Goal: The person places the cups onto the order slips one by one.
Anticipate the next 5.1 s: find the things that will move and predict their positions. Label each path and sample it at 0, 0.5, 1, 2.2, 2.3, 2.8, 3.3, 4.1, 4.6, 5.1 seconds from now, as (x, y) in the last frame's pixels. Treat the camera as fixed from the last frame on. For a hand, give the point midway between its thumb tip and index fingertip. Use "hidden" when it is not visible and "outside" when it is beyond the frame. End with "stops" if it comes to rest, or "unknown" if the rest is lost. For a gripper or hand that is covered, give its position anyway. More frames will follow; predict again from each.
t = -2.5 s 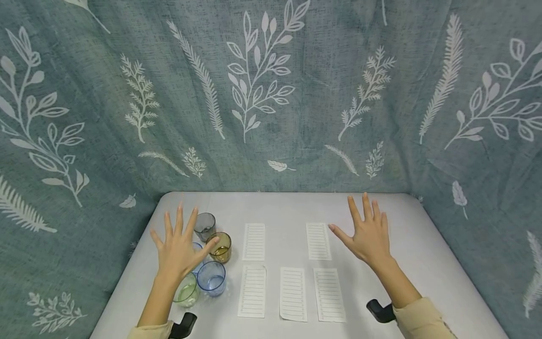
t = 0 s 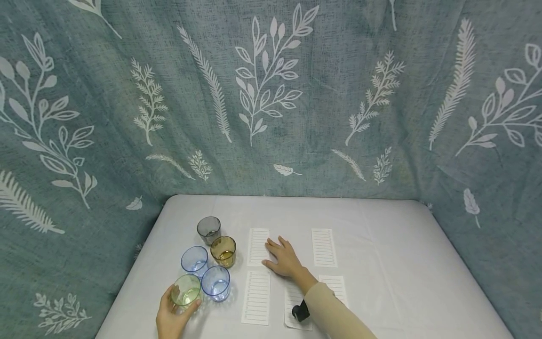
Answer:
green glass cup: (186, 292) (187, 292) (187, 292) (186, 291) (186, 291) (186, 291) (186, 291) (178, 275) (180, 260) (194, 249)
left hand: (196, 287) (196, 287) (196, 287) (196, 287) (196, 287) (195, 286) (195, 287) (186, 271) (187, 258) (202, 247)

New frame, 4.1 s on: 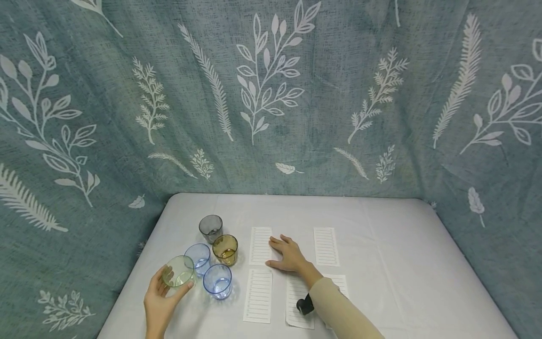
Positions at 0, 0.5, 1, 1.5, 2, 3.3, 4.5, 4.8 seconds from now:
green glass cup: (180, 273) (181, 259) (195, 248) (216, 235) (237, 225) (262, 225) (264, 236) (263, 234)
left hand: (188, 269) (189, 256) (204, 245) (223, 234) (244, 222) (268, 222) (269, 233) (268, 231)

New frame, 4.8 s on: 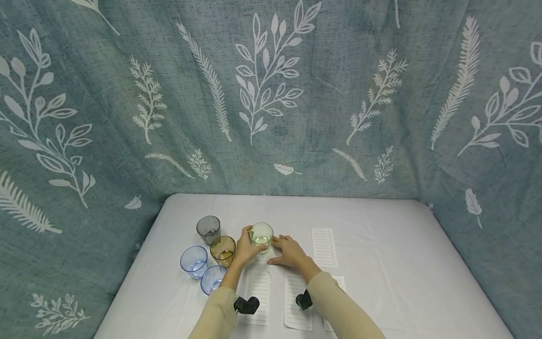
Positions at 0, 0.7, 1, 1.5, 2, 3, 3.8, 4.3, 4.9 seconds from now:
left hand: (266, 232) (267, 227) (267, 227) (262, 224) (236, 232) (203, 252) (202, 257) (202, 257) (199, 260)

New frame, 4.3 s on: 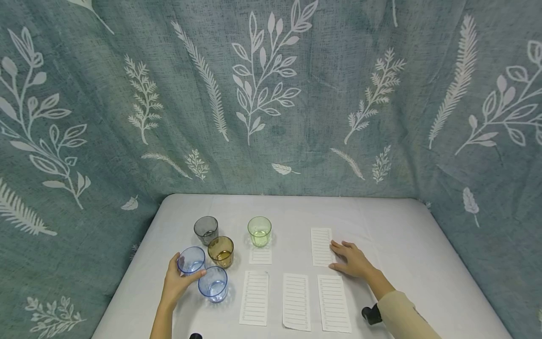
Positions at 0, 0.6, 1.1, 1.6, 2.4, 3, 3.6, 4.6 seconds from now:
blue glass cup: (192, 262) (194, 263) (193, 261) (190, 260) (187, 247) (191, 234) (200, 227) (215, 216)
left hand: (200, 258) (196, 260) (201, 261) (198, 259) (194, 244) (198, 232) (207, 225) (221, 214)

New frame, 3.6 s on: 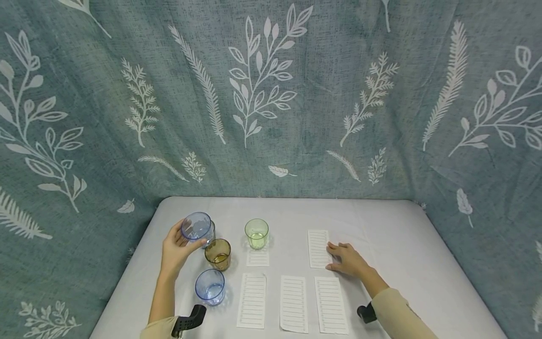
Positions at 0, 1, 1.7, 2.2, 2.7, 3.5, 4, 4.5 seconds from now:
blue glass cup: (197, 229) (212, 218) (230, 207) (246, 208) (266, 212) (292, 216) (308, 218) (318, 226)
left hand: (204, 228) (218, 216) (235, 205) (251, 206) (269, 209) (296, 214) (311, 215) (322, 221)

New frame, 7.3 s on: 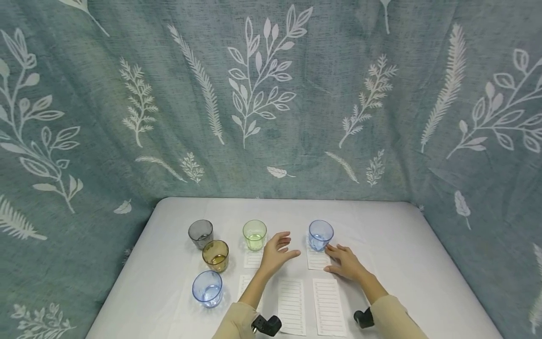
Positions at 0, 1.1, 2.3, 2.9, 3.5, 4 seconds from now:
left hand: (299, 239) (244, 246) (205, 264) (219, 266) (217, 273) (218, 280)
right hand: (329, 255) (330, 256) (263, 295) (255, 309) (256, 314) (256, 314)

